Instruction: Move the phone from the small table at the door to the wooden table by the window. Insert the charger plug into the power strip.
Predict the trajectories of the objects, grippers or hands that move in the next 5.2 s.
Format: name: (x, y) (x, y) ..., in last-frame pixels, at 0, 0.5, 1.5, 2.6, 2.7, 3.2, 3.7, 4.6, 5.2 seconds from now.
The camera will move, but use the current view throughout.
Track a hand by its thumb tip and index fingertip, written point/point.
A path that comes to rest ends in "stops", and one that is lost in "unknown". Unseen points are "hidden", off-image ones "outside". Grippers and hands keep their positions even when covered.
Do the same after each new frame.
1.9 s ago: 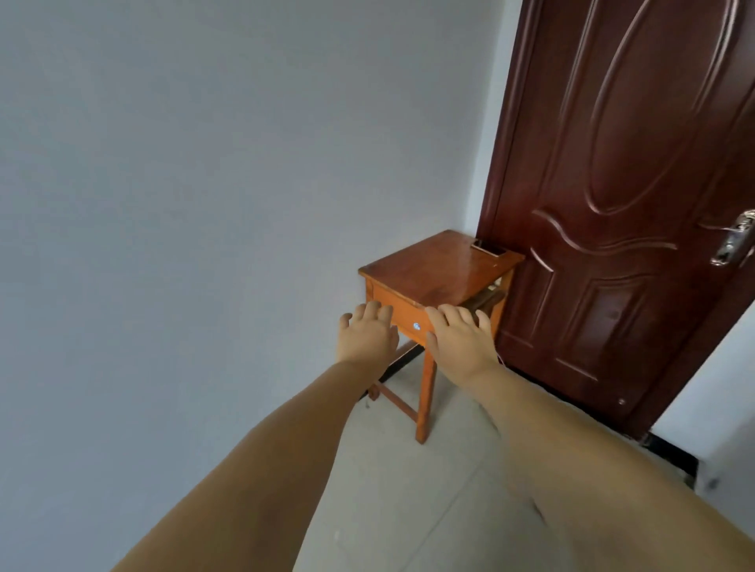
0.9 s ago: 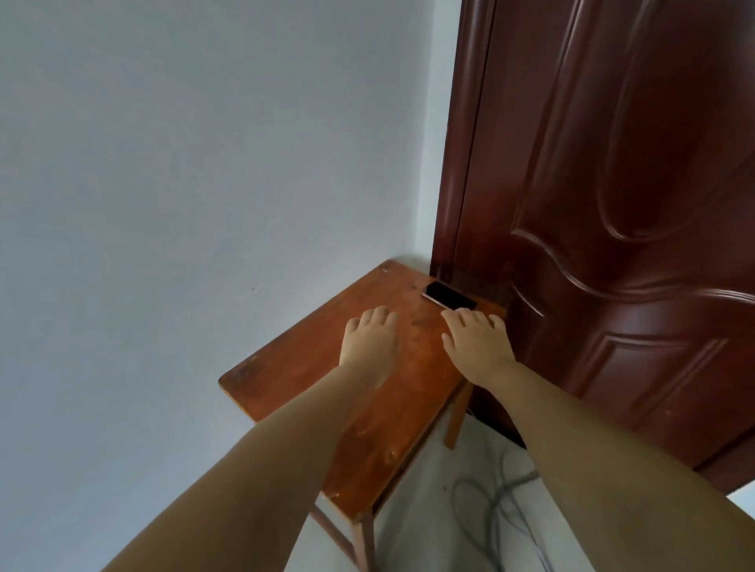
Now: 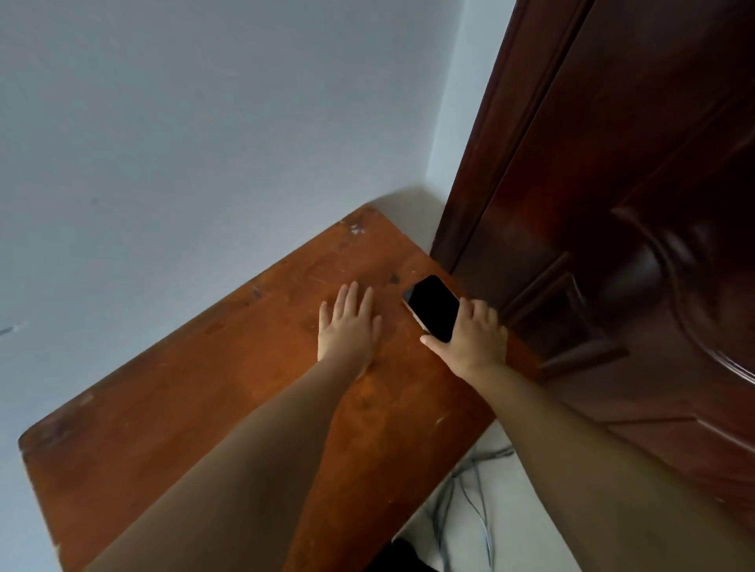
black smartphone: (436, 309) (440, 297) outside hidden hidden hidden hidden hidden hidden
left hand: (380, 312)/(367, 285) (380, 315)/(368, 288) outside unknown
right hand: (421, 335)/(464, 298) (430, 323)/(467, 297) outside unknown

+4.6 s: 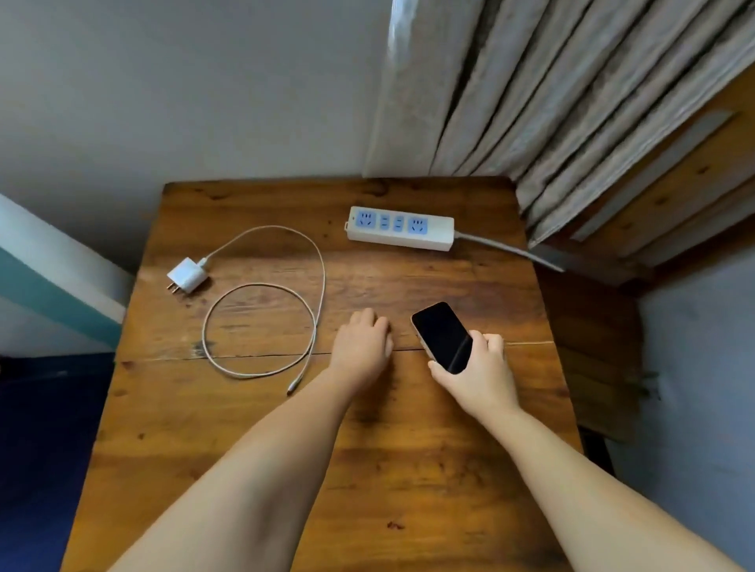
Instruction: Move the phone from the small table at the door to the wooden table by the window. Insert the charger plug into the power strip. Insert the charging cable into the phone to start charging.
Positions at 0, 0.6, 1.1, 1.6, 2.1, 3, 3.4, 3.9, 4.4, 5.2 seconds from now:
black smartphone: (446, 340) (439, 328) (444, 332) (444, 332) (444, 332) (444, 332) (444, 332) (444, 332) (444, 332) (367, 285)
white charger plug: (188, 276) (188, 276) (188, 276) (194, 275) (350, 194) (398, 212) stops
white charging cable: (269, 309) (269, 309) (269, 309) (276, 310) (280, 322) (361, 321) (368, 307) (422, 280) (445, 277) (443, 270)
left hand: (390, 333)/(384, 324) (385, 340)/(383, 320) (321, 369)/(297, 358) (267, 356)/(262, 358) (306, 313)/(319, 301) (341, 283)/(348, 272) (335, 287)/(339, 275) (385, 279)/(384, 283) (393, 323)/(406, 319) (332, 277)/(336, 272)
right hand: (428, 361)/(465, 334) (428, 351)/(466, 320) (288, 262)/(283, 247) (200, 283)/(190, 259) (348, 205)/(356, 183) (396, 222)/(402, 215) (379, 217)/(368, 200) (401, 280)/(402, 289) (451, 287)/(451, 297) (426, 247)/(414, 261)

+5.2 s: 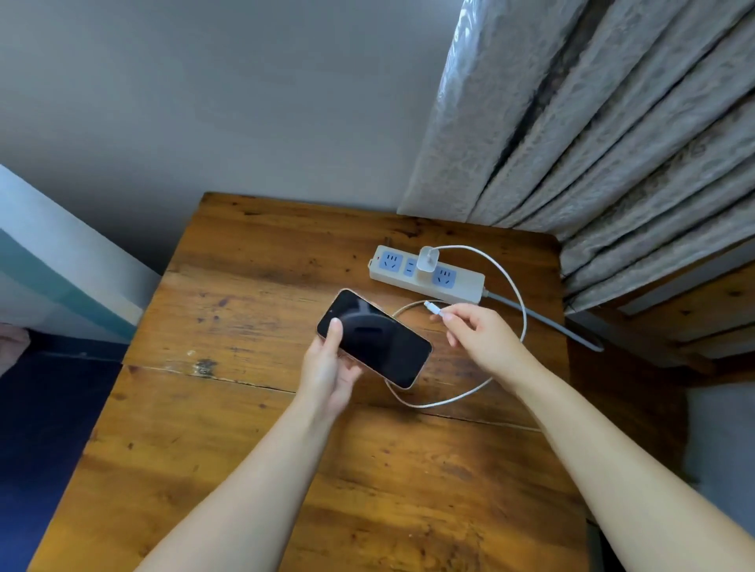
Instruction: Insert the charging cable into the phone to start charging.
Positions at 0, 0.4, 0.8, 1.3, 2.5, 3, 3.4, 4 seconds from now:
black smartphone: (375, 339) (298, 319) (273, 320) (262, 315) (258, 330) (254, 332) (225, 354) (212, 366)
white charging cable: (460, 336) (430, 342) (418, 344) (419, 347) (402, 373) (400, 374) (398, 374) (335, 391)
left hand: (342, 322)/(348, 315) (256, 306)/(271, 305) (235, 304)/(248, 304) (225, 294)/(233, 290) (192, 271)/(236, 276) (186, 274)/(231, 278) (148, 309)/(198, 319) (133, 321)/(178, 332)
right hand: (445, 311)/(429, 323) (354, 338)/(339, 342) (330, 346)/(313, 341) (323, 345)/(307, 365) (288, 325)/(266, 325) (282, 326)/(261, 325) (252, 343)/(233, 348) (242, 353)/(228, 350)

